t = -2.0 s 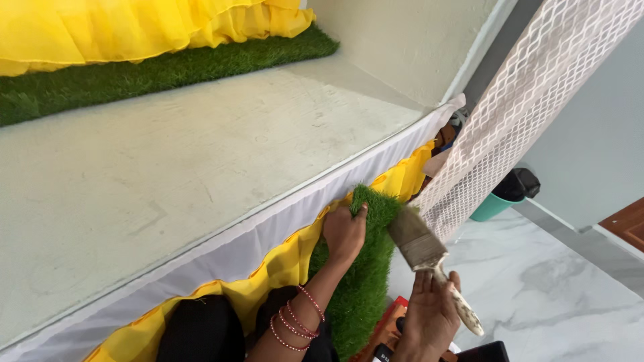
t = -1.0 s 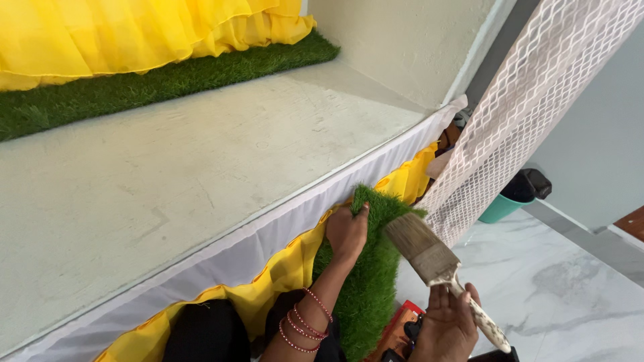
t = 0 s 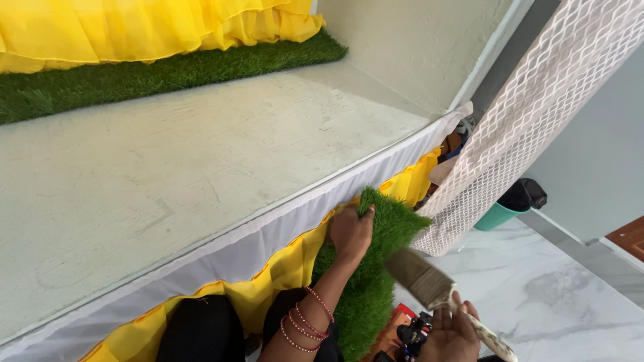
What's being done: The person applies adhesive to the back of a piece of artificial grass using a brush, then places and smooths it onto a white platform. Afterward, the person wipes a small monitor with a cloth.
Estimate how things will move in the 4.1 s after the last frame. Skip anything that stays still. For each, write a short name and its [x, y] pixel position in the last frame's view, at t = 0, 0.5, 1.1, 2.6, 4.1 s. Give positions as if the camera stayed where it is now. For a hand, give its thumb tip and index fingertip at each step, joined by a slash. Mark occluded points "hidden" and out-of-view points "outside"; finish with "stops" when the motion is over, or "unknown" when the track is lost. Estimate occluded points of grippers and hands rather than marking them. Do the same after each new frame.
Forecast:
wide paintbrush with white handle: [445, 300] [445, 285] [441, 293] [448, 290] [443, 291]
right hand: [465, 309]/[467, 303] [465, 298]/[465, 289] [464, 298]/[463, 292] [467, 297]/[459, 282] [455, 293]/[449, 289]

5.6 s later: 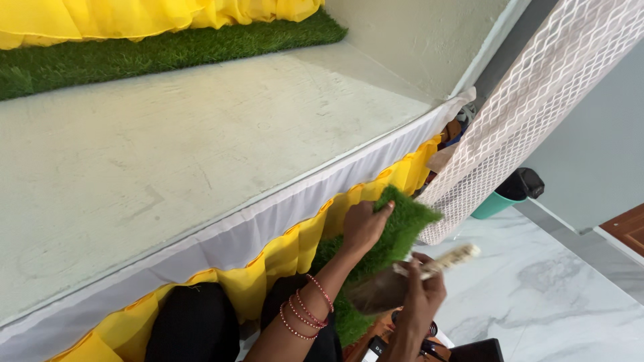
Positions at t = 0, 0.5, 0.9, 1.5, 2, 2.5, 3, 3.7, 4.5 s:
green artificial grass strip: [380, 259] [405, 271] [399, 264] [391, 274] [393, 286] [394, 291] [399, 268] [401, 256] [380, 258]
wide paintbrush with white handle: [408, 280] [392, 291] [392, 289] [385, 287] [408, 299] [409, 299] [435, 308] [472, 327] [474, 311]
left hand: [394, 203]/[380, 219] [424, 250]/[392, 248] [416, 230]/[392, 248] [424, 251]/[407, 263] [397, 283]/[402, 273] [385, 291]/[387, 287] [405, 249]/[383, 241] [397, 213]/[388, 234] [374, 215]/[368, 215]
right hand: [415, 260]/[417, 253] [393, 263]/[436, 265] [393, 258]/[429, 265] [391, 260]/[410, 266] [429, 279]/[430, 283] [424, 272]/[422, 278] [432, 306]/[456, 304] [494, 330]/[481, 316] [495, 304]/[479, 292]

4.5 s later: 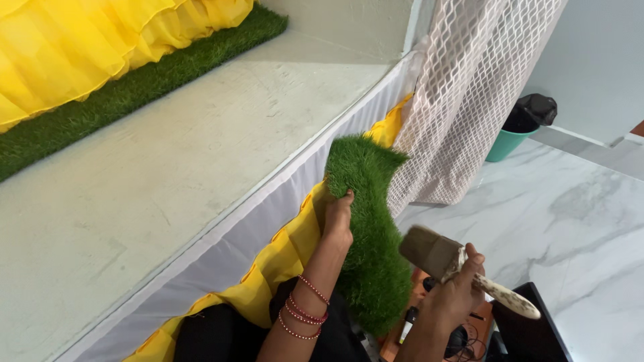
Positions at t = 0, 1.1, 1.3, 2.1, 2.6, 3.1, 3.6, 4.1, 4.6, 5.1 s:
green artificial grass strip: [370, 233] [366, 236] [365, 238] [370, 234] [373, 232] [394, 235] [381, 235] [383, 238] [390, 247] [382, 233]
wide paintbrush with white handle: [461, 267] [425, 258] [428, 254] [430, 255] [401, 273] [393, 282] [383, 281] [399, 280] [402, 278] [449, 267]
left hand: [352, 192]/[350, 193] [353, 193]/[351, 197] [353, 193]/[350, 197] [354, 193]/[352, 196] [366, 194]/[361, 195] [392, 220]/[376, 217] [386, 220]/[384, 219] [389, 250]/[382, 224] [400, 246]/[386, 238] [373, 188]/[364, 195]
right hand: [479, 256]/[465, 246] [435, 240]/[423, 234] [452, 245]/[428, 231] [461, 252]/[434, 239] [395, 242]/[401, 243] [376, 260]/[425, 250] [368, 259]/[395, 249] [402, 258]/[416, 260] [403, 246]/[424, 249] [487, 301]/[466, 270]

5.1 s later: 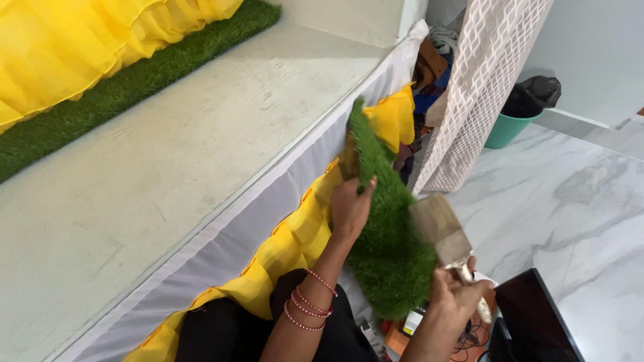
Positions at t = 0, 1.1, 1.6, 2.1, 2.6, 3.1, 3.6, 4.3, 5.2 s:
green artificial grass strip: [386, 223] [384, 218] [384, 219] [375, 217] [374, 217] [379, 219] [380, 217] [387, 229] [392, 218]
wide paintbrush with white handle: [455, 255] [450, 241] [463, 257] [446, 231] [435, 244] [463, 245] [449, 237] [450, 243] [426, 252]
left hand: [376, 179]/[368, 186] [363, 166]/[355, 185] [357, 170]/[355, 179] [353, 172]/[348, 184] [355, 174]/[350, 181] [358, 172]/[355, 180] [369, 170]/[365, 186] [397, 182]/[392, 185] [383, 169]/[375, 192]
right hand: [494, 288]/[472, 258] [454, 233]/[453, 224] [461, 245]/[464, 237] [464, 235]/[465, 221] [451, 235]/[446, 228] [486, 242]/[481, 236] [469, 238]/[466, 232] [473, 240]/[467, 236] [442, 230]/[439, 228]

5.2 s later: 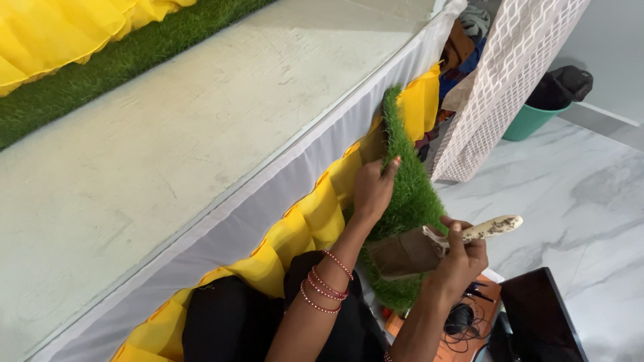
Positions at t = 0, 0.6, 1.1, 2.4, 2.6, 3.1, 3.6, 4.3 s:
green artificial grass strip: [404, 209] [398, 214] [399, 217] [417, 230] [417, 224] [413, 201] [408, 183] [401, 190]
wide paintbrush with white handle: [439, 246] [417, 240] [422, 254] [499, 279] [506, 276] [473, 233] [462, 227] [462, 223]
left hand: [399, 157]/[387, 181] [401, 174]/[402, 174] [414, 214]/[411, 192] [410, 173]/[388, 189] [400, 163]/[381, 189] [376, 147]/[373, 172] [341, 139]/[348, 169] [337, 139]/[346, 164]
right hand: [457, 225]/[455, 222] [401, 223]/[403, 215] [424, 228]/[425, 227] [578, 287]/[574, 270] [574, 308]/[600, 298] [493, 229]/[485, 223] [475, 235]/[475, 225] [476, 223]/[476, 220]

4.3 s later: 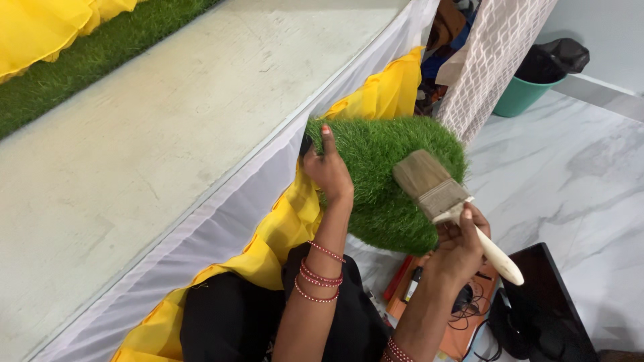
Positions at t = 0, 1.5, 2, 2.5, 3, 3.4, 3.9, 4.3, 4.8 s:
green artificial grass strip: [392, 179] [381, 176] [386, 181] [385, 183] [379, 181] [384, 182] stops
wide paintbrush with white handle: [455, 211] [439, 211] [417, 221] [458, 226] [453, 202] [445, 218] [457, 216] [405, 218] [374, 203]
left hand: [326, 128]/[336, 153] [324, 145]/[331, 148] [327, 150]/[335, 149] [330, 150]/[338, 149] [327, 150]/[337, 150] [327, 149]/[336, 149] [325, 151]/[331, 150] [330, 153]/[334, 153] [333, 160]/[335, 154]
right hand: [469, 212]/[469, 208] [449, 209]/[451, 205] [413, 212]/[417, 207] [463, 220]/[466, 218] [473, 216]/[473, 207] [447, 214]/[451, 208] [479, 223]/[484, 216] [406, 202]/[413, 191] [349, 198]/[377, 193]

